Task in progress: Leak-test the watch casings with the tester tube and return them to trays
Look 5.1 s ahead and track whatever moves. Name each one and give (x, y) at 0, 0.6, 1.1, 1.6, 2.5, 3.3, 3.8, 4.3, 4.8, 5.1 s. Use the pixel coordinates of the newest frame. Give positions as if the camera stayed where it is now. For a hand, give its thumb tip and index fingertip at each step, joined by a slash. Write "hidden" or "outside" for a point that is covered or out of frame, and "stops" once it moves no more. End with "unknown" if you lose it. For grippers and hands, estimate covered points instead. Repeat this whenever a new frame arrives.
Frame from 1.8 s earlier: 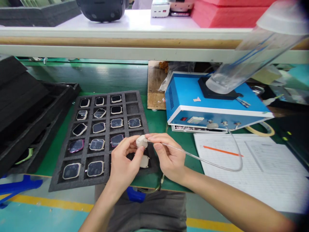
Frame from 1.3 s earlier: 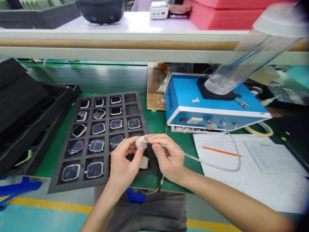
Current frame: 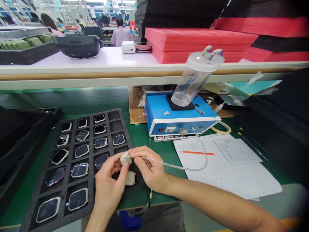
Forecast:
clear tester tube: (184, 168) (185, 170) (184, 170) (184, 169) (188, 167) (190, 173) (186, 171) (184, 171) (185, 171) (186, 168)
beige watch casing: (118, 140) (118, 140) (118, 140) (118, 140) (117, 143) (128, 159) (128, 159) (128, 158) (128, 158) (127, 156)
left hand: (129, 163)/(126, 156) (128, 164)/(128, 156) (129, 164)/(128, 157) (128, 163)/(126, 156) (119, 151)/(126, 148) (131, 162)/(128, 158) (131, 162)/(129, 157) (130, 163)/(130, 158) (130, 161)/(129, 157) (131, 160)/(127, 156)
right hand: (137, 158)/(130, 159) (136, 159)/(130, 160) (136, 159)/(130, 160) (136, 158)/(130, 159) (145, 149)/(139, 150) (141, 158)/(134, 158) (141, 157)/(134, 158) (140, 157)/(133, 158) (139, 157)/(132, 158) (139, 155)/(133, 156)

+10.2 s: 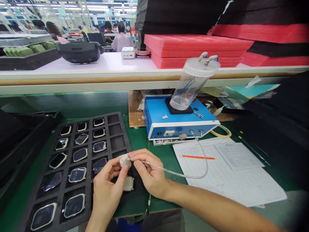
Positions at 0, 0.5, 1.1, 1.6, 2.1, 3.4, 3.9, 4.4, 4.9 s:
clear tester tube: (184, 176) (193, 181) (194, 179) (192, 179) (186, 182) (181, 182) (182, 182) (183, 178) (183, 177)
beige watch casing: (126, 162) (125, 157) (118, 144) stops
beige watch casing: hidden (104, 201) (104, 201) (109, 179) (116, 166) (119, 167) (118, 167) (121, 164) (122, 163)
left hand: (129, 166)/(126, 162) (118, 154)/(128, 150) (108, 169)/(113, 165) (110, 179)/(112, 169) (120, 167)/(114, 159) (126, 170)/(120, 165) (125, 170)/(121, 165) (126, 169)/(118, 163) (126, 167)/(118, 161)
right hand: (136, 161)/(130, 163) (142, 161)/(136, 162) (142, 159)/(136, 160) (139, 165)/(133, 166) (139, 167)/(132, 168) (138, 167)/(131, 167) (138, 167)/(131, 167) (135, 164)/(129, 165) (135, 164)/(129, 164)

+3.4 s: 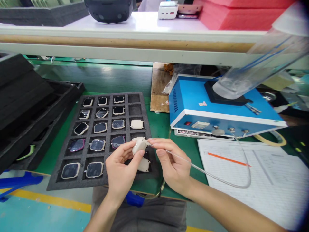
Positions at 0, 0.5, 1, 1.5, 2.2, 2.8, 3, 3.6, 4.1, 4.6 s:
clear tester tube: (218, 179) (219, 180) (219, 175) (219, 175) (222, 178) (221, 178) (220, 177) (223, 177) (228, 181) (228, 176)
beige watch casing: (140, 146) (140, 146) (142, 143) (143, 142) (142, 144) (141, 144) (141, 143) (143, 143) (136, 110) (135, 112)
left hand: (144, 150)/(139, 143) (144, 150)/(139, 144) (144, 148)/(136, 141) (146, 147)/(136, 140) (144, 148)/(137, 141) (144, 149)/(136, 142) (144, 148)/(135, 141) (144, 148)/(136, 141) (134, 107)/(138, 106) (120, 138)/(122, 133)

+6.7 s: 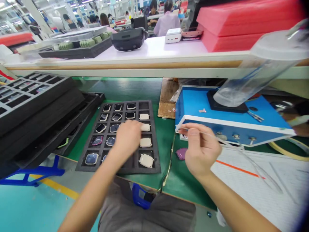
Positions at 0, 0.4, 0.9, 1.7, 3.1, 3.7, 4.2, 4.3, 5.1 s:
clear tester tube: (251, 161) (223, 170) (211, 170) (208, 169) (211, 166) (211, 167) (210, 166) (211, 166) (222, 170)
beige watch casing: (132, 126) (141, 131) (150, 143) (150, 143) (150, 140) (150, 140) (150, 140) (150, 139) (145, 105)
left hand: (142, 131)/(145, 134) (140, 133)/(142, 131) (153, 146)/(152, 140) (152, 147)/(152, 142) (153, 144)/(151, 139) (153, 144)/(150, 139) (153, 144)/(150, 139) (154, 144)/(151, 139) (141, 102)/(144, 101)
right hand: (193, 129)/(184, 129) (168, 141)/(162, 140) (163, 145)/(156, 143) (161, 147)/(156, 144) (161, 142)/(155, 141) (161, 142)/(155, 142) (160, 142)/(155, 141) (160, 142)/(155, 141) (166, 141)/(159, 140)

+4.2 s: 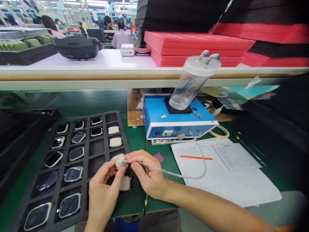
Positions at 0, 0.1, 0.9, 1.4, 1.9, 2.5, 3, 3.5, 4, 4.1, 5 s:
clear tester tube: (182, 177) (182, 176) (191, 176) (191, 183) (191, 171) (185, 181) (182, 181) (181, 181) (180, 177) stops
beige watch casing: (122, 162) (122, 162) (112, 120) stops
beige watch casing: (97, 131) (97, 131) hidden hidden hidden (124, 165) (123, 165) (123, 165) (124, 162) stops
left hand: (126, 166)/(122, 160) (127, 166)/(123, 160) (107, 118)/(110, 115) (104, 126)/(109, 120) (97, 137)/(103, 129) (123, 166)/(121, 158) (123, 168)/(123, 159) (124, 168)/(123, 159) (124, 165)/(121, 156) stops
right hand: (133, 164)/(127, 165) (133, 164)/(127, 165) (139, 158)/(132, 160) (138, 159)/(133, 160) (135, 161)/(132, 161) (136, 165)/(130, 165) (135, 164)/(129, 165) (134, 165)/(128, 166) (133, 163)/(127, 164) stops

